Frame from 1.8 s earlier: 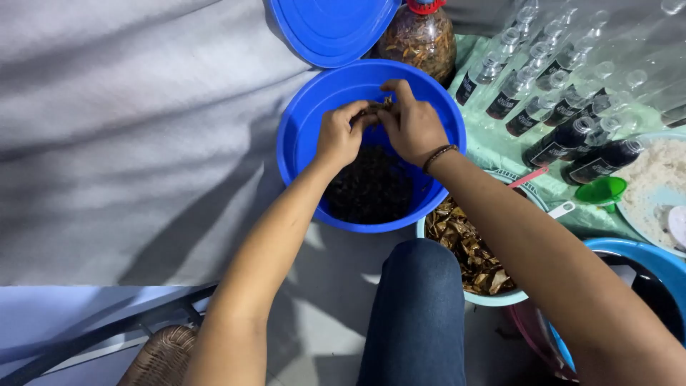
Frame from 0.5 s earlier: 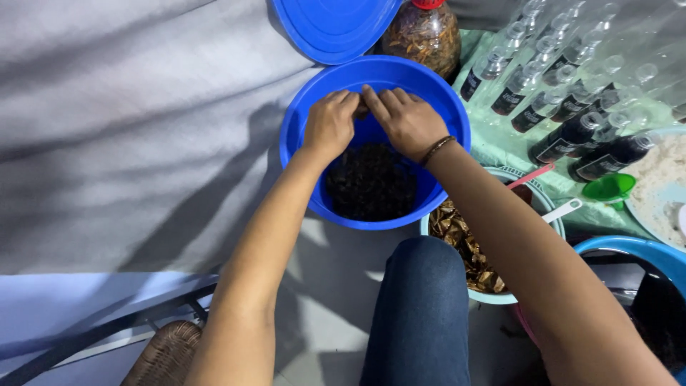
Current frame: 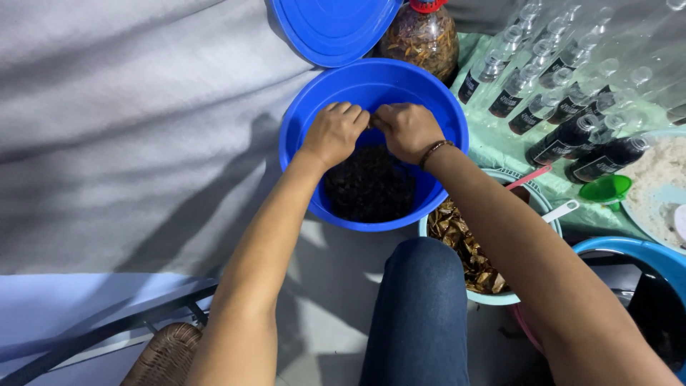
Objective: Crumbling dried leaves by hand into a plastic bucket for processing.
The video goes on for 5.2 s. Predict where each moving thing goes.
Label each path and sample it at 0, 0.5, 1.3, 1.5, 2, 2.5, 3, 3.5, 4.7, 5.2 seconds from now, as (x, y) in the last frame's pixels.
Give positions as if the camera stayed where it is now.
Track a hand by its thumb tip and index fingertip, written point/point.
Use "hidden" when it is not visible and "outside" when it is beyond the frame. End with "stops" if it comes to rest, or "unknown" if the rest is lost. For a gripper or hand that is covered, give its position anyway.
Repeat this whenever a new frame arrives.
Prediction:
left hand: (358, 118)/(362, 122) (358, 111)/(374, 105) (369, 108)/(367, 116) (371, 104)/(367, 112) (372, 117)/(368, 123) (367, 140)/(368, 132) (427, 216)/(438, 200) (477, 232)/(485, 220) (493, 257)/(503, 246) (498, 259)/(506, 248)
right hand: (376, 122)/(383, 124) (378, 113)/(375, 111) (391, 114)/(375, 98) (387, 111)/(387, 115) (386, 129)/(383, 130) (428, 141)/(428, 124) (571, 231)/(569, 218) outside outside outside

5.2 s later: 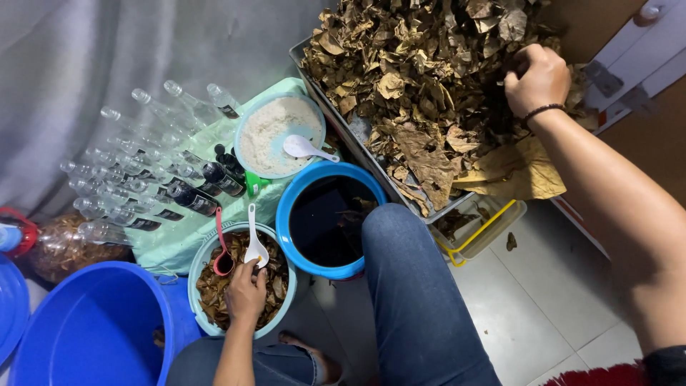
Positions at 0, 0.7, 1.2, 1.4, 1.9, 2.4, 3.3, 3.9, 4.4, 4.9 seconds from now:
handful of dried brown leaf pieces: hidden (502, 101) (473, 118) (474, 119) (470, 115) (467, 128) (411, 169) (397, 166) (406, 166) (415, 163)
left hand: (262, 273)/(257, 261) (277, 270)/(275, 258) (290, 274)/(286, 260) (289, 273)/(286, 259) (302, 268)/(300, 254) (359, 237)/(359, 223) (412, 179)/(405, 167) (410, 169)/(395, 162) (420, 172)/(407, 162) (425, 168)/(418, 155)
right hand: (518, 73)/(522, 66) (502, 109)/(505, 98) (480, 129)/(480, 116) (474, 128)/(477, 114) (473, 123)/(471, 107) (466, 135)/(462, 119) (430, 169)/(420, 163) (479, 125)/(483, 112) (472, 106)/(473, 99) (462, 114)/(473, 102)

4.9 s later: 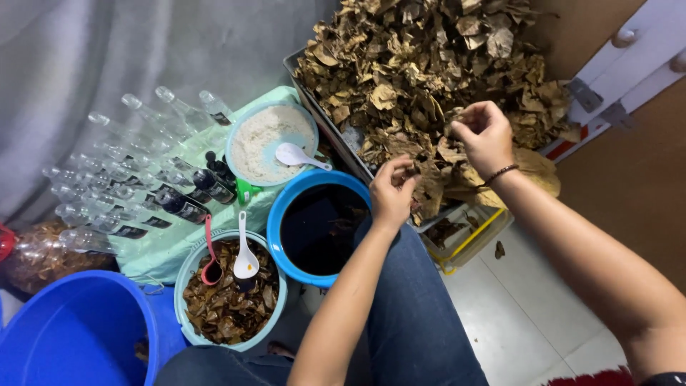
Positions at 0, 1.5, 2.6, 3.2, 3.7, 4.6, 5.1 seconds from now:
handful of dried brown leaf pieces: (408, 172) (394, 164) (392, 162) (393, 162) (404, 159) stops
left hand: (418, 176)/(411, 164) (405, 161)/(399, 153) (401, 159)/(395, 148) (400, 163)/(396, 142) (400, 168)/(401, 138) (401, 166)/(404, 149) (404, 167)/(407, 148)
right hand: (454, 124)/(465, 113) (455, 125)/(453, 117) (450, 85)/(454, 79) (433, 129)/(434, 121) (414, 158)/(409, 150) (420, 130)/(421, 129) (462, 79)/(479, 80)

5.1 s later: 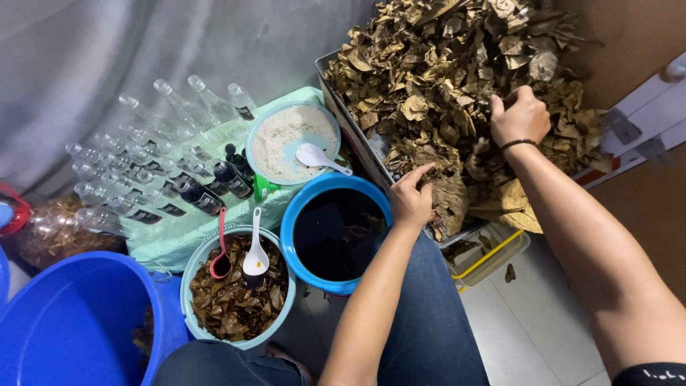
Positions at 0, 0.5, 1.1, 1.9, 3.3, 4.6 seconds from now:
right hand: (493, 101)/(510, 104) (503, 106)/(510, 94) (476, 114)/(477, 104) (501, 134)/(493, 122) (437, 168)/(437, 164) (511, 120)/(505, 101)

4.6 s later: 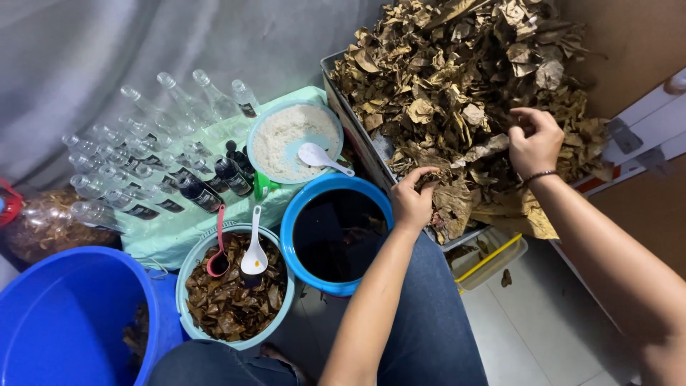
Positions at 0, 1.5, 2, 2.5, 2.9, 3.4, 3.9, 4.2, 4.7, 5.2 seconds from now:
handful of dried brown leaf pieces: (428, 179) (389, 173) (287, 185) (169, 227) (58, 285) (1, 314) outside (7, 295) (13, 287) outside
left hand: (432, 184)/(437, 172) (398, 176)/(393, 156) (303, 181)/(292, 169) (194, 222)/(179, 212) (110, 272)/(91, 261) (47, 291)/(27, 288) outside (46, 306)/outside (28, 298)/outside (17, 304)/outside
right hand: (518, 130)/(513, 111) (399, 172)/(402, 165) (302, 201)/(299, 171) (174, 233)/(160, 219) (68, 292)/(10, 298) (11, 321)/outside outside (10, 285)/(10, 273) (29, 271)/(35, 266) (1, 295)/(9, 293)

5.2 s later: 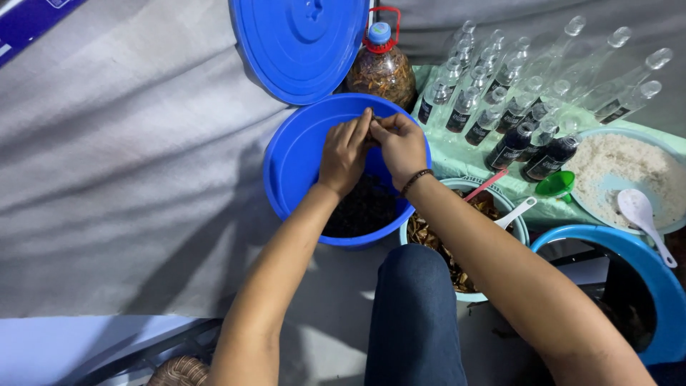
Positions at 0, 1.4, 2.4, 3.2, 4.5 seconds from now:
handful of dried brown leaf pieces: (373, 129) (354, 131) (364, 110) (352, 118) (351, 131)
left hand: (376, 136)/(371, 108) (356, 126)/(356, 120) (373, 127)/(355, 96) (340, 123)/(355, 116) (352, 130)/(355, 133)
right hand: (377, 123)/(377, 125) (361, 128)/(362, 128) (367, 106)/(366, 116) (353, 129)/(358, 90) (360, 131)/(364, 132)

